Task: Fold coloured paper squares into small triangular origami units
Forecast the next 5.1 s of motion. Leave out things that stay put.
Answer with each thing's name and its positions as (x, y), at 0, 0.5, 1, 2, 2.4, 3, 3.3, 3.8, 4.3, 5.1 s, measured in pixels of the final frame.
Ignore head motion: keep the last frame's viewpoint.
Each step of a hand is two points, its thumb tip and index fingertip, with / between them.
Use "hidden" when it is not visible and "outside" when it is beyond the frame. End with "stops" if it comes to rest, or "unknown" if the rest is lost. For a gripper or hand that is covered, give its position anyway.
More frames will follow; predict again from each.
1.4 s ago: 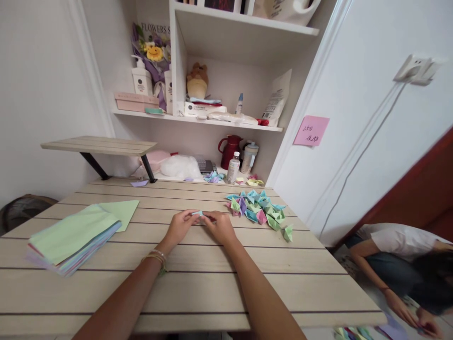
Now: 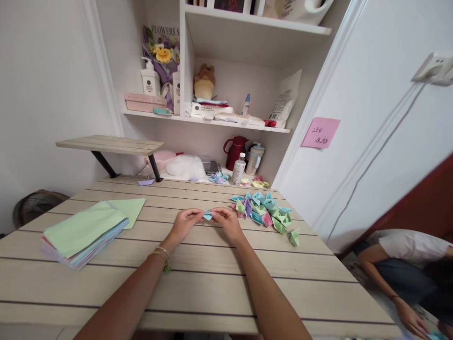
light blue folded origami paper: (207, 215) (207, 217) (206, 214) (204, 223) (203, 224) (203, 218) (205, 216) (206, 218) (201, 217) (207, 215)
right hand: (213, 215)/(211, 213) (212, 214)/(214, 212) (212, 214)/(210, 210) (208, 219)/(207, 219) (208, 222)/(208, 222) (209, 220)/(207, 220) (211, 218)/(207, 216) (212, 218)/(210, 218) (203, 221)/(203, 220) (210, 218)/(213, 211)

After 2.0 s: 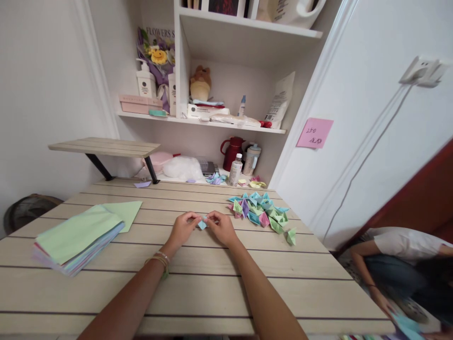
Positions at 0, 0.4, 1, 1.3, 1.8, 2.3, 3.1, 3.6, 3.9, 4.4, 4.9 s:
light blue folded origami paper: (202, 225) (200, 226) (200, 220) (203, 218) (204, 220) (199, 219) (204, 217) (202, 213) (209, 204) hidden hidden
left hand: (202, 219)/(202, 221) (203, 221)/(203, 223) (197, 213)/(196, 214) (199, 215)/(199, 213) (204, 221)/(205, 216) (199, 215)/(196, 216) (202, 218)/(196, 211) (193, 210)/(194, 206) (192, 208)/(193, 205) (191, 217)/(193, 206) (190, 222)/(196, 215)
right hand: (205, 220)/(205, 221) (205, 224)/(205, 223) (206, 222)/(204, 222) (208, 220)/(204, 218) (209, 219)/(207, 220) (201, 223)/(201, 222) (207, 220)/(211, 212) (214, 218)/(209, 212) (222, 213)/(219, 210) (254, 207)/(260, 197) (124, 234)/(111, 229)

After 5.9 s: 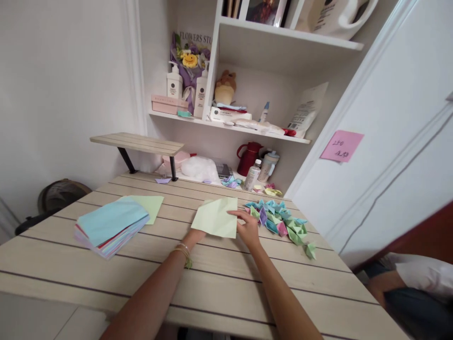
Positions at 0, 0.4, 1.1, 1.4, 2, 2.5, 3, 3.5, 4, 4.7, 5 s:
light green paper square: (216, 217) (226, 217) (220, 207) (217, 206) (216, 212) (221, 209) (223, 211) (223, 207) (225, 207) (223, 211) (226, 217)
right hand: (232, 220)/(228, 214) (236, 224)/(236, 217) (238, 215)/(237, 205) (230, 224)/(227, 212) (229, 232)/(228, 216) (234, 220)/(234, 214) (230, 222)/(230, 221) (230, 228)/(234, 209) (235, 220)/(233, 220) (232, 220)/(231, 221) (235, 217)/(231, 218)

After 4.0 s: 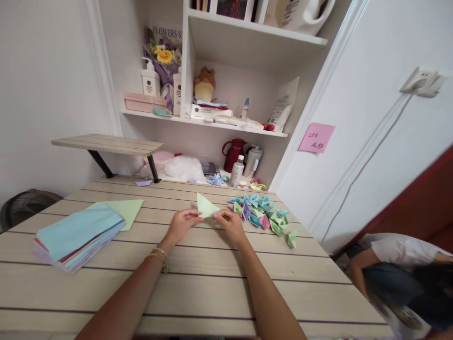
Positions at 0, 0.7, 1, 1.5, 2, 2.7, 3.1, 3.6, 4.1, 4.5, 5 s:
light green paper square: (206, 206) (204, 210) (207, 216) (210, 217) (210, 220) (212, 229) (205, 226) (209, 222) (208, 220) (206, 219) (205, 217)
right hand: (215, 218)/(214, 218) (212, 219)/(212, 219) (215, 215)/(212, 217) (215, 215)/(214, 218) (216, 215)/(213, 219) (215, 223)/(210, 219) (212, 228)/(209, 221) (215, 220)/(215, 219) (213, 220)/(214, 214) (214, 218)/(212, 216) (209, 223)/(208, 219)

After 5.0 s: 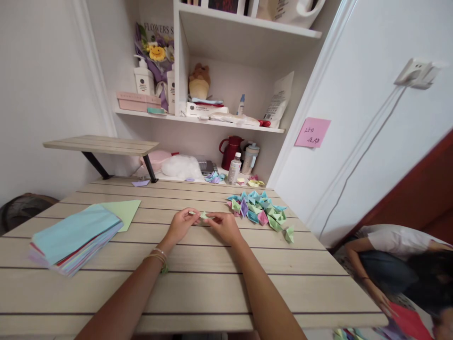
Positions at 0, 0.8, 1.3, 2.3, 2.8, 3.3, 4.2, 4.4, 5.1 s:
right hand: (207, 221)/(206, 217) (211, 220)/(207, 212) (210, 219)/(205, 213) (212, 216)/(212, 216) (209, 222)/(206, 214) (210, 217)/(210, 207) (208, 222)/(200, 217) (205, 222)/(199, 217) (212, 218)/(207, 214)

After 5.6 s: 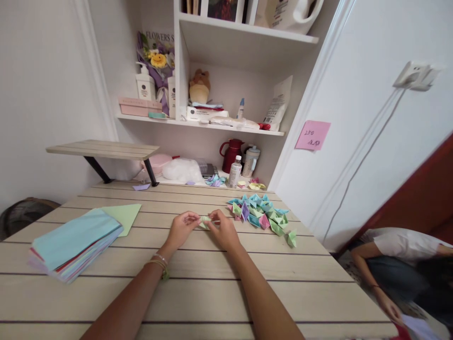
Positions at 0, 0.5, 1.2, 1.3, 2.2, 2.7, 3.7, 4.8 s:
light green paper square: (205, 222) (203, 228) (203, 222) (205, 221) (200, 214) (205, 212) hidden hidden
light blue paper square: (78, 235) (78, 235) (78, 235) (78, 235) (78, 235) (78, 235) (78, 235) (189, 223)
left hand: (202, 222)/(200, 220) (204, 223)/(204, 226) (199, 216)/(200, 216) (202, 221)/(203, 218) (196, 215)/(194, 210) (195, 213)/(195, 208) (194, 216)/(199, 223) unknown
right hand: (208, 224)/(208, 218) (209, 225)/(207, 225) (207, 224)/(205, 224) (209, 224)/(207, 224) (209, 221)/(208, 218) (219, 218)/(215, 217) (136, 235)/(128, 229) (208, 219)/(203, 218)

